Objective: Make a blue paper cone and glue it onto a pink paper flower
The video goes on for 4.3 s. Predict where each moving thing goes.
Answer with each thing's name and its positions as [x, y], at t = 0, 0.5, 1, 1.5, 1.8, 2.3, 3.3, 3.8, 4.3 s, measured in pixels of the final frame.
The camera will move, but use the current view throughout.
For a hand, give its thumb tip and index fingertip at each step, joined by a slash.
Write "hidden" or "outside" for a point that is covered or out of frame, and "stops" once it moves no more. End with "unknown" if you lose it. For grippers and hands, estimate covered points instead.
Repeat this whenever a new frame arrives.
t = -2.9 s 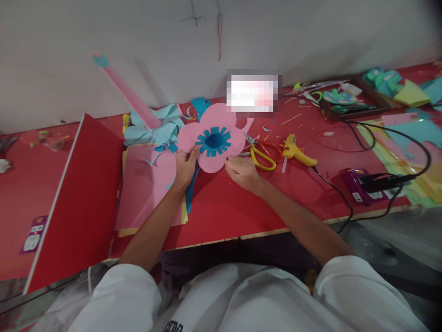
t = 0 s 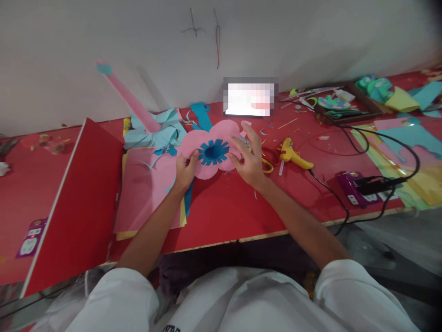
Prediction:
yellow hot glue gun: [291, 154] [291, 154] [291, 154] [291, 154] [291, 149] [271, 140] [234, 149] stops
left hand: [197, 150]/[200, 155] [200, 152]/[201, 156] [198, 151]/[200, 158] [194, 149]/[196, 153] [204, 154]/[202, 152] [189, 149]/[190, 152] [194, 152]/[195, 158] stops
right hand: [228, 152]/[226, 135] [214, 164]/[210, 148] [217, 163]/[213, 155] [293, 154]/[293, 150] [293, 164]/[295, 152] [260, 152]/[261, 155] [231, 158]/[231, 156] [231, 157]/[231, 154] [233, 159]/[234, 159]

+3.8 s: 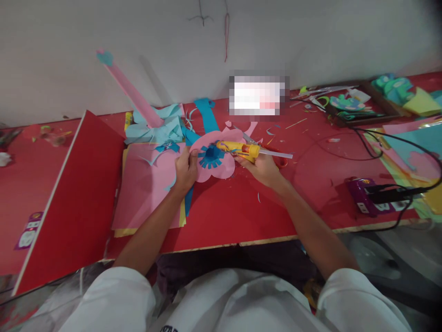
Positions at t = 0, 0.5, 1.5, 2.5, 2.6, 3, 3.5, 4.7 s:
yellow hot glue gun: [240, 149] [239, 153] [250, 146] [243, 152] [244, 152] [245, 151] [240, 152] [225, 165]
right hand: [235, 157]/[235, 154] [237, 160]/[238, 159] [244, 152]/[244, 150] [238, 159]/[239, 155] [238, 159]/[240, 155] [240, 157]/[244, 157] [237, 159]/[238, 156] [223, 170]/[228, 169]

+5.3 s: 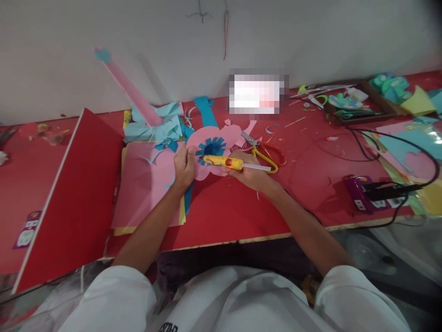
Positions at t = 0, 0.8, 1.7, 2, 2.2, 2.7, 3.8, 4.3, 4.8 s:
yellow hot glue gun: [225, 162] [222, 170] [227, 166] [228, 164] [228, 164] [229, 164] [228, 164] [228, 163] [239, 154]
left hand: [191, 148]/[193, 156] [190, 149]/[194, 154] [201, 151]/[198, 143] [201, 151]/[198, 145] [200, 151]/[198, 146] [200, 151]/[198, 146] [200, 150]/[199, 149] [200, 150]/[199, 148] [199, 148]/[198, 153]
right hand: [222, 169]/[227, 167] [226, 168]/[226, 168] [227, 170]/[229, 165] [229, 168]/[231, 164] [228, 168]/[231, 165] [227, 167]/[233, 167] [226, 168]/[230, 166] [226, 167]/[230, 164] [237, 159]/[241, 158]

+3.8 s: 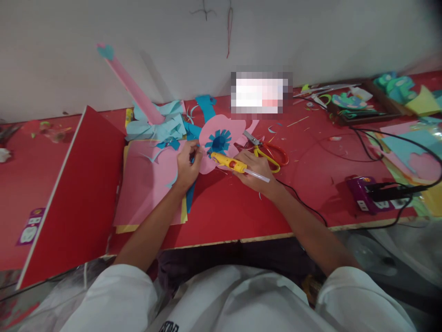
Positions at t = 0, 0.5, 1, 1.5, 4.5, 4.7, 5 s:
pink paper flower with blue cone center: [219, 142] [219, 143] [217, 144] [214, 140] [231, 154] [230, 153] [221, 141]
yellow hot glue gun: [231, 163] [230, 162] [241, 153] [241, 158] [283, 133] [283, 132] [271, 133]
left hand: [202, 148]/[201, 148] [202, 148]/[202, 146] [202, 146]/[200, 152] [196, 145]/[196, 150] [214, 160]/[211, 151] [214, 159]/[212, 154] [201, 146]/[200, 154]
right hand: [228, 167]/[233, 165] [228, 166]/[232, 163] [240, 158]/[243, 157] [239, 163]/[242, 161] [255, 140]/[256, 144] [258, 138]/[261, 140] [252, 140]/[257, 142]

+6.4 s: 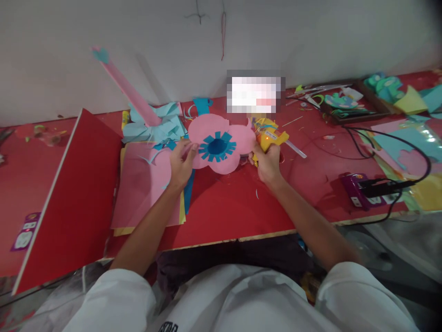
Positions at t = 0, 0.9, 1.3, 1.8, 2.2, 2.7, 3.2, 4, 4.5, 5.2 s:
pink paper flower with blue cone center: [217, 147] [217, 156] [216, 155] [216, 155] [216, 153] stops
yellow hot glue gun: [268, 133] [239, 157] [239, 158] [241, 156] [237, 159] [248, 150] [242, 153] [243, 153] [244, 154] [239, 155]
left hand: [197, 145]/[196, 148] [203, 152]/[203, 155] [202, 151]/[202, 155] [201, 151]/[201, 154] [202, 152]/[203, 155] [200, 150]/[200, 150] [200, 150]/[199, 141] [200, 150]/[199, 142] [198, 147]/[198, 145] [200, 148]/[200, 146]
right hand: [253, 139]/[256, 146] [234, 165]/[236, 164] [234, 165]/[238, 163] [235, 163]/[239, 163] [231, 167]/[233, 165] [240, 157]/[240, 154] [237, 160]/[238, 158] [236, 160]/[243, 162] [238, 160]/[241, 161] [233, 163]/[235, 159]

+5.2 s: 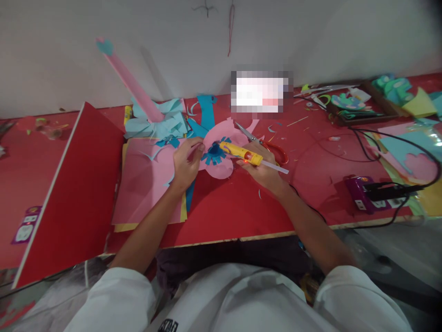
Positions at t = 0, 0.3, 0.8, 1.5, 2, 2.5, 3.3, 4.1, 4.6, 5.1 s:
pink paper flower with blue cone center: [217, 150] [217, 151] [216, 149] [210, 145] [213, 144] [225, 139] [213, 140] [217, 144] stops
yellow hot glue gun: [243, 154] [245, 155] [243, 152] [258, 141] [263, 135] [276, 133] [261, 149] [238, 166] stops
left hand: [203, 146]/[203, 144] [202, 145]/[202, 143] [203, 145]/[202, 143] [192, 139]/[191, 138] [191, 137]/[189, 138] [201, 145]/[200, 137] [188, 138]/[192, 152] [196, 144]/[198, 150] stops
right hand: [236, 161]/[239, 158] [239, 161]/[241, 160] [236, 161]/[239, 156] [247, 149]/[249, 144] [242, 147]/[248, 146] [251, 139]/[259, 142] [248, 155]/[250, 152] [231, 172]/[234, 169] [232, 170]/[233, 165] [231, 169]/[231, 166]

